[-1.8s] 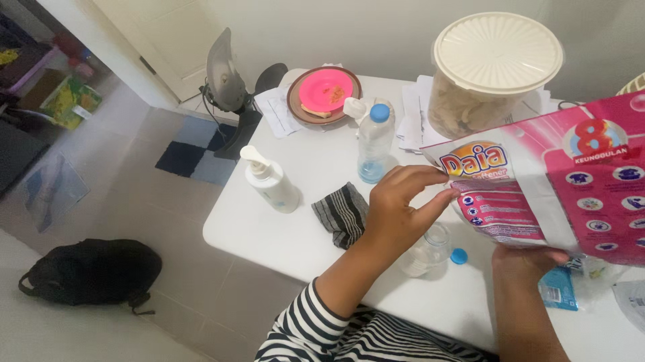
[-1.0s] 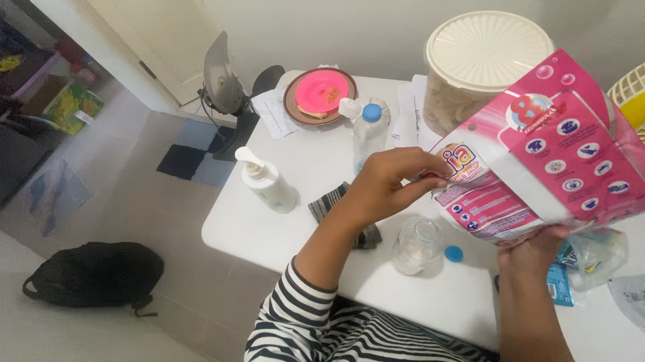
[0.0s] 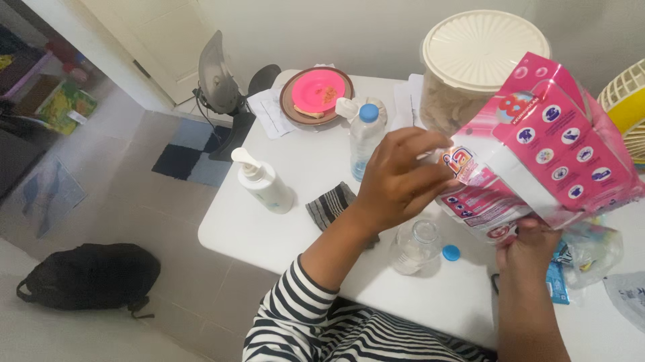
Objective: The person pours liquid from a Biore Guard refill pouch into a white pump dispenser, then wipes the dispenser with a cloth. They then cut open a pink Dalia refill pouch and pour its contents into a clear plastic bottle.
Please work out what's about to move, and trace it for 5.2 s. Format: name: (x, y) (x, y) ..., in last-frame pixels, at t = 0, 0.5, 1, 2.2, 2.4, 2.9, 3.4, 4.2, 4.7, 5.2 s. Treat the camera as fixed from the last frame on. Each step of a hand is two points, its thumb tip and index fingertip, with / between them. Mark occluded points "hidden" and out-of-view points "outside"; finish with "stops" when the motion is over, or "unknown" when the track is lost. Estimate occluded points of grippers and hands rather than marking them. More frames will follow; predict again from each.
pink Daia refill pouch: (534, 154) (532, 156) (522, 174) (515, 177) (513, 178) (508, 179) (508, 176) (509, 176) (511, 175) (517, 180)
left hand: (457, 185)/(446, 171) (425, 188)/(429, 154) (432, 209)/(426, 155) (427, 213)/(419, 164) (426, 213)/(418, 165) (424, 214)/(415, 166) (425, 214)/(415, 166) (426, 214)/(416, 168) stops
right hand: (529, 227)/(543, 188) (558, 234)/(576, 183) unknown

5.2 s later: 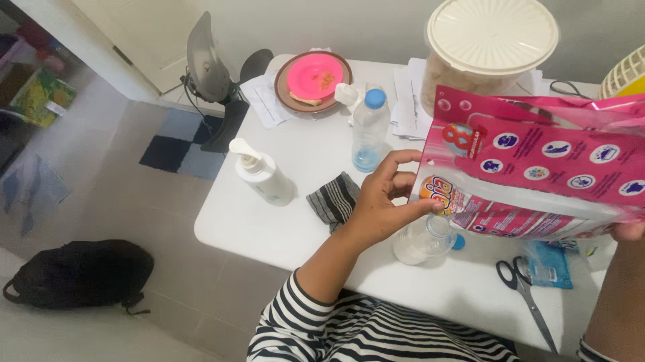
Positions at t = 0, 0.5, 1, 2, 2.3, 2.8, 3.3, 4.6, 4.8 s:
pink Daia refill pouch: (531, 168) (536, 170) (545, 167) stops

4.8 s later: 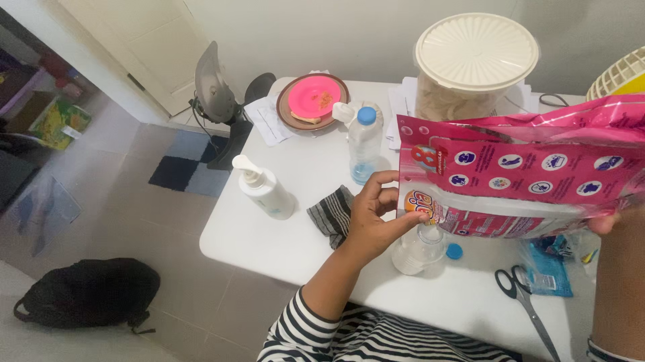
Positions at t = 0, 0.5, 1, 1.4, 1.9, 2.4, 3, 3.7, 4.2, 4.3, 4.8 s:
pink Daia refill pouch: (519, 173) (523, 165) (513, 158) (505, 151) (538, 200) (554, 240) (548, 236) (540, 225) (553, 210) (553, 234) (533, 320)
dark striped cloth: (332, 214) (332, 214) (332, 214) (332, 214) (348, 221) (348, 214) (344, 204) (335, 185) (318, 197) stops
left hand: (424, 218)/(407, 178) (429, 214)/(410, 175) (429, 208)/(411, 169) (420, 212)/(415, 166) (343, 220)/(319, 212) (341, 211)/(335, 198) (332, 211)/(337, 199) (322, 189)/(323, 163) (470, 295)/(462, 251) (532, 311)/(515, 260) (568, 323)/(570, 319)

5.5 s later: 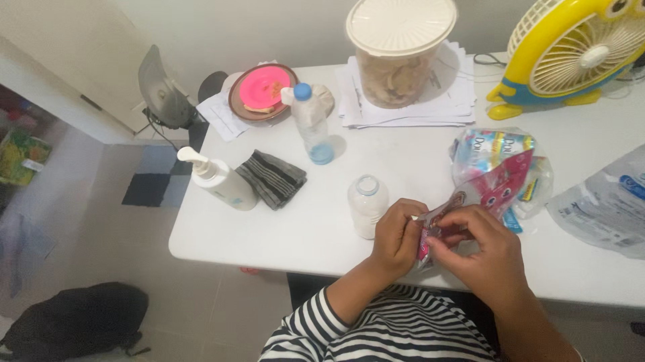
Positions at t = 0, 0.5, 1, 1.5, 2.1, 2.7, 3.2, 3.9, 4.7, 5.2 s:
pink Daia refill pouch: (476, 201) (466, 196) (468, 197) (468, 201) (467, 200) (466, 195) (465, 198) (462, 198) stops
left hand: (414, 218)/(422, 216) (415, 232)/(417, 221) (413, 236)/(417, 227) (416, 240)/(419, 229) (415, 235)/(417, 224) (421, 239)/(418, 228) (421, 248)/(416, 239) (418, 240)/(425, 239) (417, 243)/(413, 240) (415, 247)/(413, 247)
right hand: (431, 239)/(442, 222) (426, 236)/(436, 223) (419, 246)/(434, 225) (427, 245)/(440, 227) (434, 244)/(446, 235) (430, 237)/(439, 232) (435, 249)/(442, 238) (439, 243)/(439, 229) (432, 243)/(439, 231) (428, 241)/(439, 238)

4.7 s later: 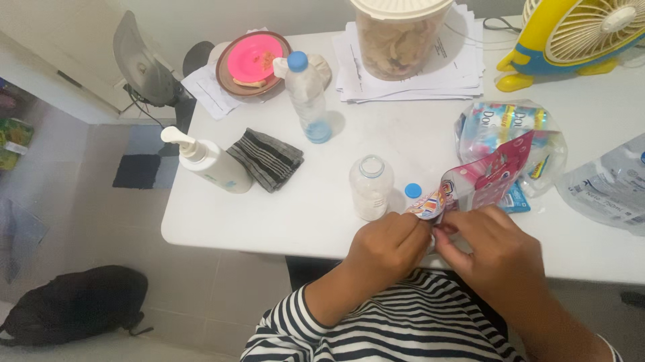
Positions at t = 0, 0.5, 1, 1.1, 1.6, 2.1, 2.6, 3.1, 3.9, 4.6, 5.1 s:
pink Daia refill pouch: (474, 186) (473, 184) (474, 185) (476, 186) (470, 194) (473, 198) (468, 202) (480, 210) (474, 203) (511, 177) (540, 251)
black-handled scissors: hidden hidden hidden hidden (496, 238) (497, 247) (501, 253) (514, 265) (568, 267) (590, 302) (572, 282)
left hand: (424, 236)/(421, 233) (423, 240)/(420, 240) (422, 241)/(417, 243) (420, 241)/(415, 240) (420, 233)/(419, 225) (416, 230)/(421, 224) (410, 229)/(411, 222) (414, 243)/(466, 237) (539, 286)/(541, 264) (566, 265)/(573, 247) (581, 250)/(594, 239)
right hand: (440, 235)/(449, 222) (436, 232)/(449, 230) (434, 232)/(448, 233) (438, 233)/(449, 231) (498, 237)/(501, 222) (512, 251)/(499, 232) (523, 266)/(516, 250) (543, 286)/(528, 260) (496, 264)/(536, 234) (507, 268)/(591, 279) (516, 256)/(551, 258)

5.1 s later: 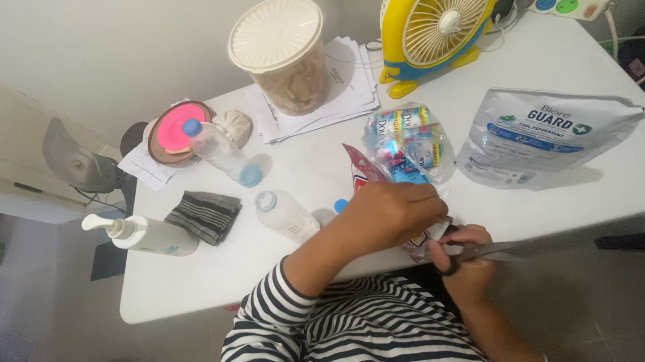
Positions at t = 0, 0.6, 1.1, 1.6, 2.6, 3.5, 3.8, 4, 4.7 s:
pink Daia refill pouch: (408, 236) (421, 238) (425, 237) (417, 234) (401, 225) (396, 227) (394, 228) (390, 230) (374, 239)
black-handled scissors: (478, 251) (500, 254) (475, 243) (471, 234) (443, 219) (435, 215) (480, 210) (475, 218) (460, 204)
left hand: (437, 226)/(439, 215) (419, 227)/(421, 223) (423, 226)/(421, 221) (428, 218)/(426, 212) (396, 202)/(380, 163) (395, 204)/(414, 183) (386, 210)/(397, 167) (382, 217)/(394, 186) (373, 227)/(380, 206)
right hand: (432, 242)/(456, 235) (481, 290)/(514, 237) (483, 296)/(517, 256) (491, 270)/(516, 254) (438, 254)/(451, 218) (433, 244)/(437, 212) (469, 245)/(501, 209) (476, 251)/(505, 223) (414, 276)/(414, 257)

